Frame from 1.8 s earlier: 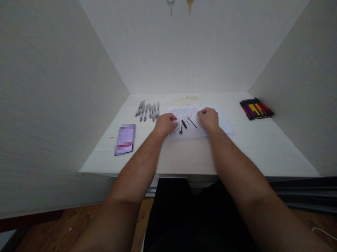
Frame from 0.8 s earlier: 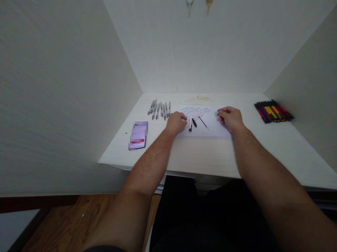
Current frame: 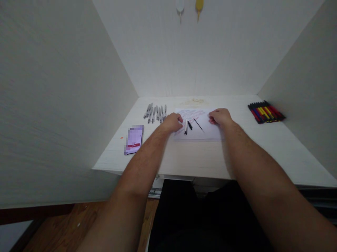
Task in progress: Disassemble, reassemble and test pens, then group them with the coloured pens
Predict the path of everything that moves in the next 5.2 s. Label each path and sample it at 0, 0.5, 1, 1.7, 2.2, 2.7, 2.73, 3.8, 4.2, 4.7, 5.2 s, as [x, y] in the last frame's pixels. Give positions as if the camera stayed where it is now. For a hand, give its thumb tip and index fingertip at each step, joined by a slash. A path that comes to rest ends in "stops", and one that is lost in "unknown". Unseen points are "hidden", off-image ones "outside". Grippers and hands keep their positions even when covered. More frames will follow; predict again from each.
left hand: [181, 127]/[182, 123] [179, 122]/[181, 122] [185, 126]/[188, 125] [181, 124]/[185, 124] [181, 123]/[185, 124] [181, 123]/[185, 125] [181, 123]/[185, 125] [182, 123]/[185, 125] [187, 125]/[184, 125] [185, 126]/[181, 126] [181, 126]/[180, 127]
right hand: [209, 116]/[210, 115] [212, 113]/[211, 114] [208, 114]/[208, 116] [207, 115]/[207, 116] [207, 115]/[207, 116] [208, 115]/[207, 116] [208, 115]/[207, 116] [207, 115]/[207, 117] [199, 121]/[201, 119] [201, 122]/[201, 123] [201, 123]/[202, 123]

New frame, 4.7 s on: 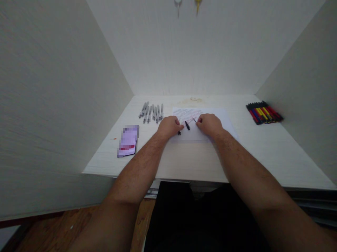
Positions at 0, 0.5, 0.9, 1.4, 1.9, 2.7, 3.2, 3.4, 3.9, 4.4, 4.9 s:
white pen barrel with black end: [180, 130] hidden hidden hidden hidden hidden [183, 117] [182, 117] [182, 119] [184, 123] [182, 132]
thin dark ink refill: [197, 122] [196, 122] [198, 119] [198, 115] [199, 115] [199, 114] [202, 112] stops
left hand: [182, 127]/[178, 126] [178, 127]/[177, 128] [180, 125]/[176, 126] [181, 126]/[177, 126] [180, 127]/[177, 126] [178, 126]/[178, 126] [185, 120]/[183, 120] [185, 120]/[185, 119] [186, 122]/[185, 120] [186, 127]/[184, 126] [186, 136]/[182, 135]
right hand: [198, 123]/[199, 124] [199, 123]/[200, 124] [200, 121]/[201, 121] [199, 117]/[200, 119] [199, 116]/[200, 117] [198, 117]/[199, 113] stops

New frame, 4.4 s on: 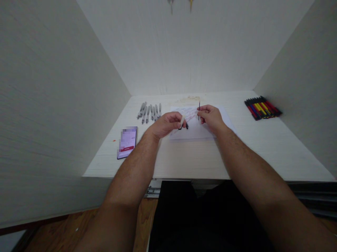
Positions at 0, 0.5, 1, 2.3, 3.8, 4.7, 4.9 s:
white pen barrel with black end: [182, 122] [180, 131] [181, 131] [174, 109] [181, 116] [185, 119] [185, 121]
thin dark ink refill: [200, 111] [200, 111] [199, 111] [195, 120] [197, 113] [205, 103] [206, 103]
left hand: [184, 126]/[182, 125] [184, 135]/[181, 134] [180, 135]/[182, 136] [176, 109]/[178, 110] [183, 117]/[184, 118] [186, 121]/[188, 122] [186, 122]/[187, 123]
right hand: [198, 113]/[198, 110] [197, 113]/[198, 111] [197, 114]/[198, 111] [192, 124]/[191, 122] [196, 116]/[196, 111] [205, 101]/[208, 105] [206, 100]/[209, 104]

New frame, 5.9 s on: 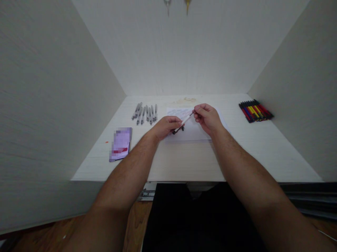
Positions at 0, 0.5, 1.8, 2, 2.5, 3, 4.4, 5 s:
white pen barrel with black end: [182, 124] [182, 124] [182, 124] [182, 125] [182, 124] [182, 124] [176, 119] [176, 120]
thin dark ink refill: [192, 113] [191, 114] [190, 115] [190, 115] [190, 115] [190, 115] [179, 107] [179, 108]
left hand: [183, 125]/[182, 126] [182, 126]/[181, 126] [184, 126]/[182, 128] [183, 127]/[182, 128] [184, 126]/[182, 127] [182, 126]/[181, 128] [177, 120]/[175, 121] [177, 121]/[175, 121]
right hand: [195, 108]/[196, 109] [193, 109]/[196, 110] [192, 110]/[196, 112] [192, 110]/[196, 112] [191, 111]/[194, 113] [192, 110]/[195, 112] [188, 123]/[186, 120] [184, 128]/[182, 123]

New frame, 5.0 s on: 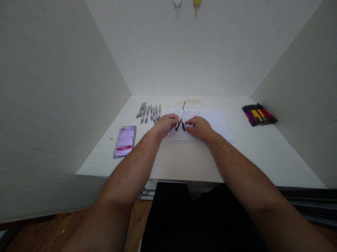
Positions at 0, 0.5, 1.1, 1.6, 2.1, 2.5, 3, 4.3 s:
thin dark ink refill: [183, 109] [184, 110] [182, 106] [185, 108] [186, 111] [188, 114] [189, 115] [190, 117]
left hand: [181, 121]/[179, 121] [181, 122]/[179, 122] [180, 120]/[178, 120] [181, 121]/[179, 121] [182, 123]/[180, 124] [183, 125]/[181, 126] stops
right hand: [187, 128]/[185, 124] [189, 127]/[186, 126] [189, 125]/[189, 127] [189, 125]/[190, 127] [193, 121]/[192, 121] [197, 113]/[195, 111] [195, 112]/[195, 111] [201, 108]/[202, 106]

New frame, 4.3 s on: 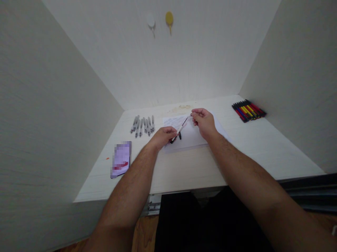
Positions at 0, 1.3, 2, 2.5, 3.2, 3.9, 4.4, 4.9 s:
white pen barrel with black end: [177, 133] [177, 134] [178, 134] [174, 129] [172, 127] [174, 128] stops
thin dark ink refill: [183, 124] [184, 125] [184, 126] [178, 118] [174, 115] [177, 117] stops
black pen cap: [180, 136] [180, 136] [180, 136] [180, 136] [180, 136] [185, 136] [187, 128] [189, 122]
small clear pen tip: [191, 115] [186, 122] [185, 123] hidden hidden hidden hidden hidden
left hand: [178, 134]/[177, 136] [178, 135]/[177, 136] [179, 134]/[177, 136] [176, 130]/[175, 131] [174, 127]/[172, 129] [176, 129]/[174, 131] stops
right hand: [191, 114]/[192, 112] [185, 120]/[187, 121] [185, 119]/[187, 120] [185, 121]/[187, 123] [187, 131]/[182, 133] [184, 133]/[188, 132] [189, 131]/[188, 129] [188, 119]/[189, 120]

